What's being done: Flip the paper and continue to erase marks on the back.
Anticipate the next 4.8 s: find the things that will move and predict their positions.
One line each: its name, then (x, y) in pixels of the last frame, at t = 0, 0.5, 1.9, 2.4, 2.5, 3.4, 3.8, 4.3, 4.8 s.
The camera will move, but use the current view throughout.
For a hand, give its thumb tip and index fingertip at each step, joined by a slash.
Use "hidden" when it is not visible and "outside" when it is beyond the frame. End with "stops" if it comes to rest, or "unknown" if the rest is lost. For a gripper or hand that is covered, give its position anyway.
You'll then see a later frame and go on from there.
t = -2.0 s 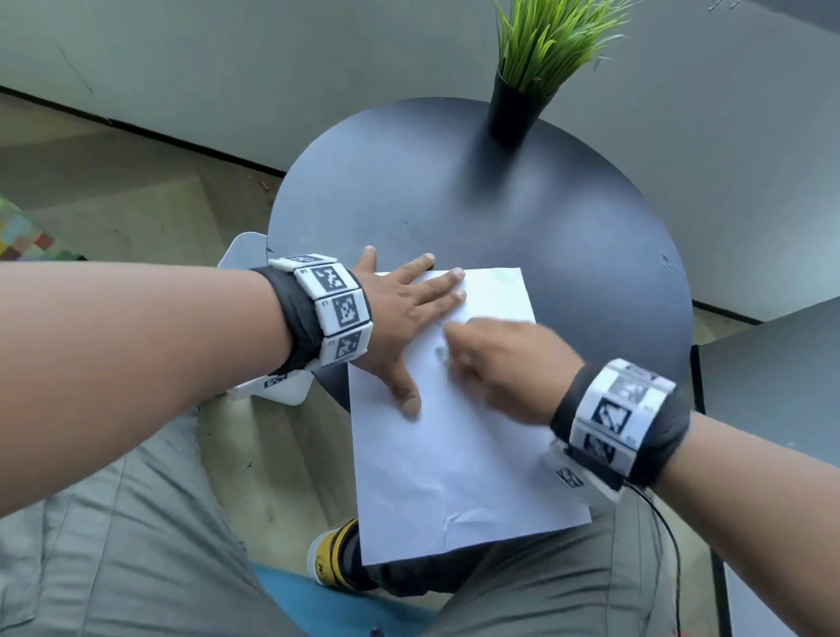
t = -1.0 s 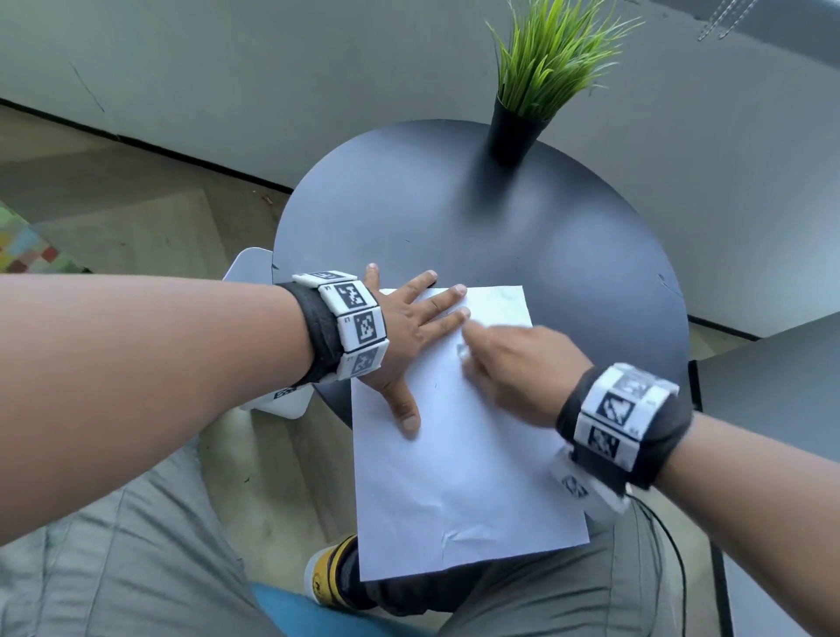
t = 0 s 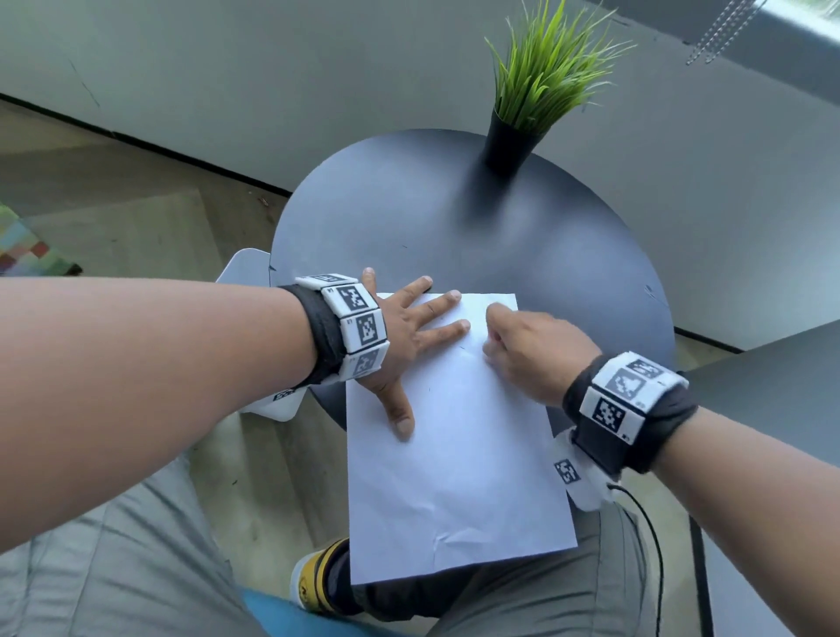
left hand: (412, 435)/(463, 317) (418, 433)/(466, 315) (433, 442)/(445, 327) (430, 443)/(448, 332) (430, 442)/(447, 333) (432, 440)/(444, 331) (421, 442)/(402, 319) (420, 439)/(408, 319) (423, 442)/(412, 320)
right hand: (491, 341)/(503, 338) (494, 346)/(508, 347) (479, 302)/(491, 306) (491, 292)/(501, 297) (487, 292)/(499, 298) (502, 298)/(508, 300) (434, 419)/(433, 413) (452, 337)/(462, 339) (439, 366)/(440, 357)

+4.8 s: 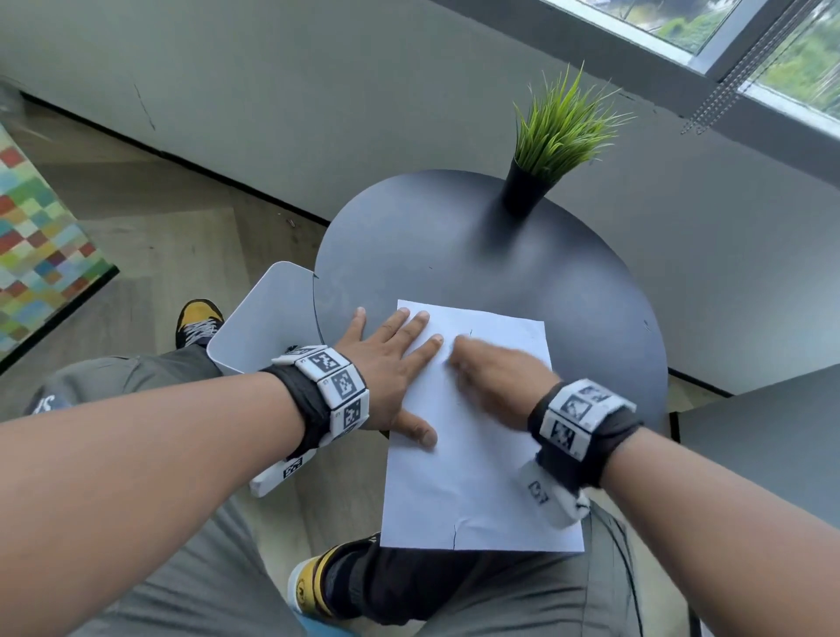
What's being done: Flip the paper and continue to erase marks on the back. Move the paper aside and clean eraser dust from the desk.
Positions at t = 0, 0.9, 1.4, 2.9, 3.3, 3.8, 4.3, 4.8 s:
white paper sheet: (476, 426) (476, 429) (479, 429) (489, 421) (493, 422) (468, 444) (446, 414) (636, 251)
small white eraser: hidden hidden hidden hidden (565, 371) (614, 379) stops
left hand: (440, 438)/(434, 332) (436, 456)/(448, 340) (437, 458)/(450, 342) (442, 461)/(443, 343) (440, 462)/(443, 345) (404, 425)/(389, 361) (381, 370)/(376, 367) (469, 226)/(488, 221)
right hand: (457, 373)/(457, 366) (465, 417)/(457, 411) (509, 361)/(517, 362) (523, 393)/(522, 391) (571, 374)/(574, 374) (527, 449)/(535, 418) (519, 426)/(528, 400) (716, 315)/(716, 311)

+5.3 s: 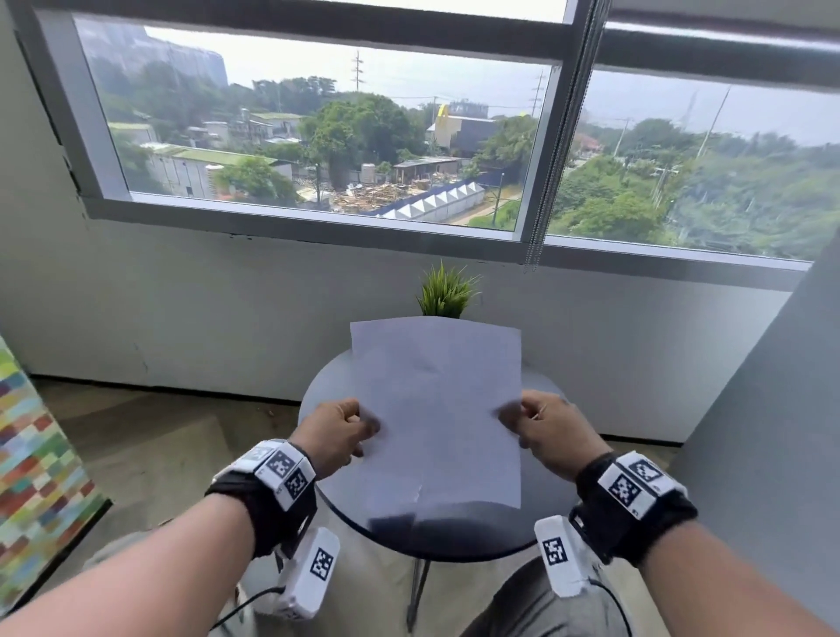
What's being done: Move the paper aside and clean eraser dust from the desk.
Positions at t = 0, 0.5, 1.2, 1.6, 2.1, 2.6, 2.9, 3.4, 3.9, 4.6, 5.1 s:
white paper sheet: (437, 414) (491, 366) (473, 356) (476, 371) (490, 382) stops
small white eraser: (544, 445) (544, 445) (544, 445) (544, 445) (535, 416) (527, 401) stops
left hand: (379, 425)/(375, 431) (412, 362)/(405, 347) (432, 374)/(446, 381) (433, 385)/(448, 390) (432, 380)/(464, 380) (422, 408)/(399, 384) (433, 442)/(441, 422) (432, 415)/(449, 401) (401, 447)/(411, 463) (436, 479)/(414, 470) (414, 489)/(426, 481)
right hand: (497, 409)/(498, 420) (534, 389)/(536, 387) (495, 371)/(504, 385) (454, 442)/(456, 432) (538, 418)/(530, 412) (501, 446)/(517, 427) (477, 435)/(483, 421) (434, 453)/(445, 435) (445, 452)/(444, 441) (439, 433)/(440, 422) (505, 474)/(523, 451)

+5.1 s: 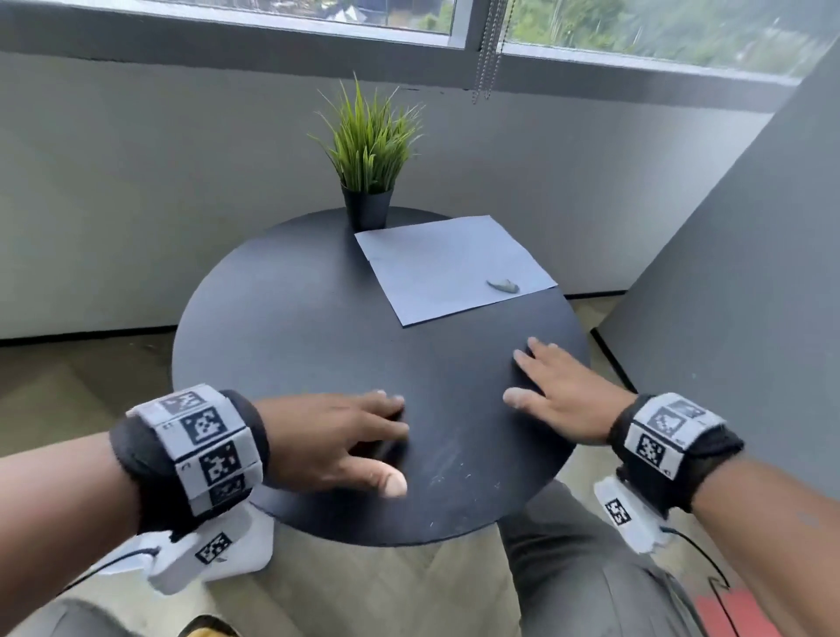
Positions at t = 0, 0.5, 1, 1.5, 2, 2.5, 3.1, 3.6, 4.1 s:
white plastic waste bin: (210, 545) (210, 545) (210, 545) (194, 496) (227, 507) (267, 591) (229, 577) (243, 573) (240, 569)
left hand: (403, 481)/(401, 429) (406, 386)/(398, 344) (441, 455)/(427, 437) (123, 432)/(108, 433) (185, 503)/(182, 511) (209, 562)/(204, 565) (174, 537)/(175, 542) (190, 536)/(192, 544) (187, 532)/(193, 540)
right hand: (505, 394)/(515, 354) (486, 402)/(512, 367) (460, 442)/(495, 390) (416, 508)/(452, 431) (350, 555)/(397, 458) (281, 587)/(346, 477) (172, 631)/(234, 488) (174, 607)/(223, 479) (207, 610)/(231, 494)

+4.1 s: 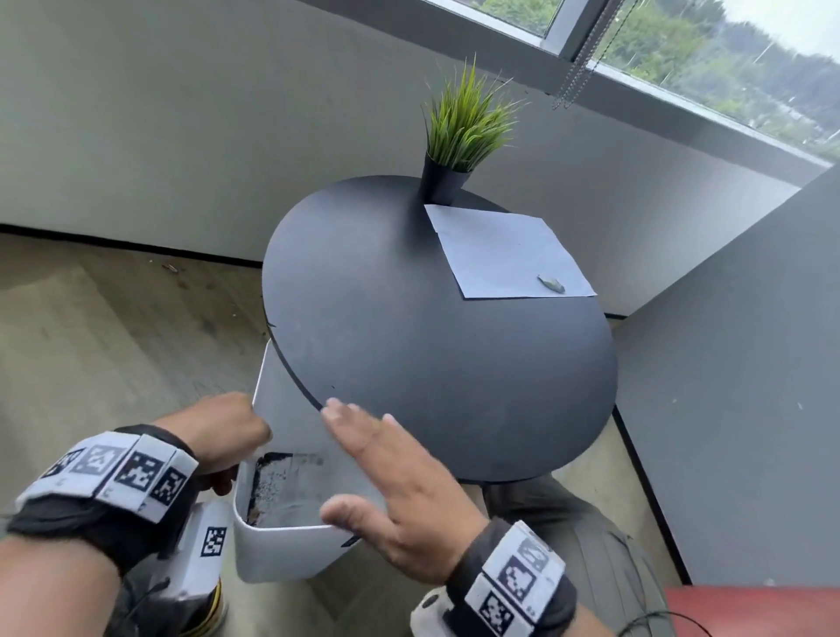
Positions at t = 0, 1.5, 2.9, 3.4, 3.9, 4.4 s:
white plastic waste bin: (299, 479) (324, 481) (325, 479) (332, 475) (323, 471) (320, 469)
left hand: (260, 438)/(254, 448) (254, 431)/(253, 451) (251, 432)/(256, 447) (248, 431)/(252, 448) (247, 427)/(245, 441) (265, 429)/(259, 437)
right hand: (329, 492)/(337, 406) (431, 401)/(453, 342) (326, 389)/(345, 320) (482, 387)/(518, 366) (394, 396)/(412, 346) (442, 414)/(455, 371)

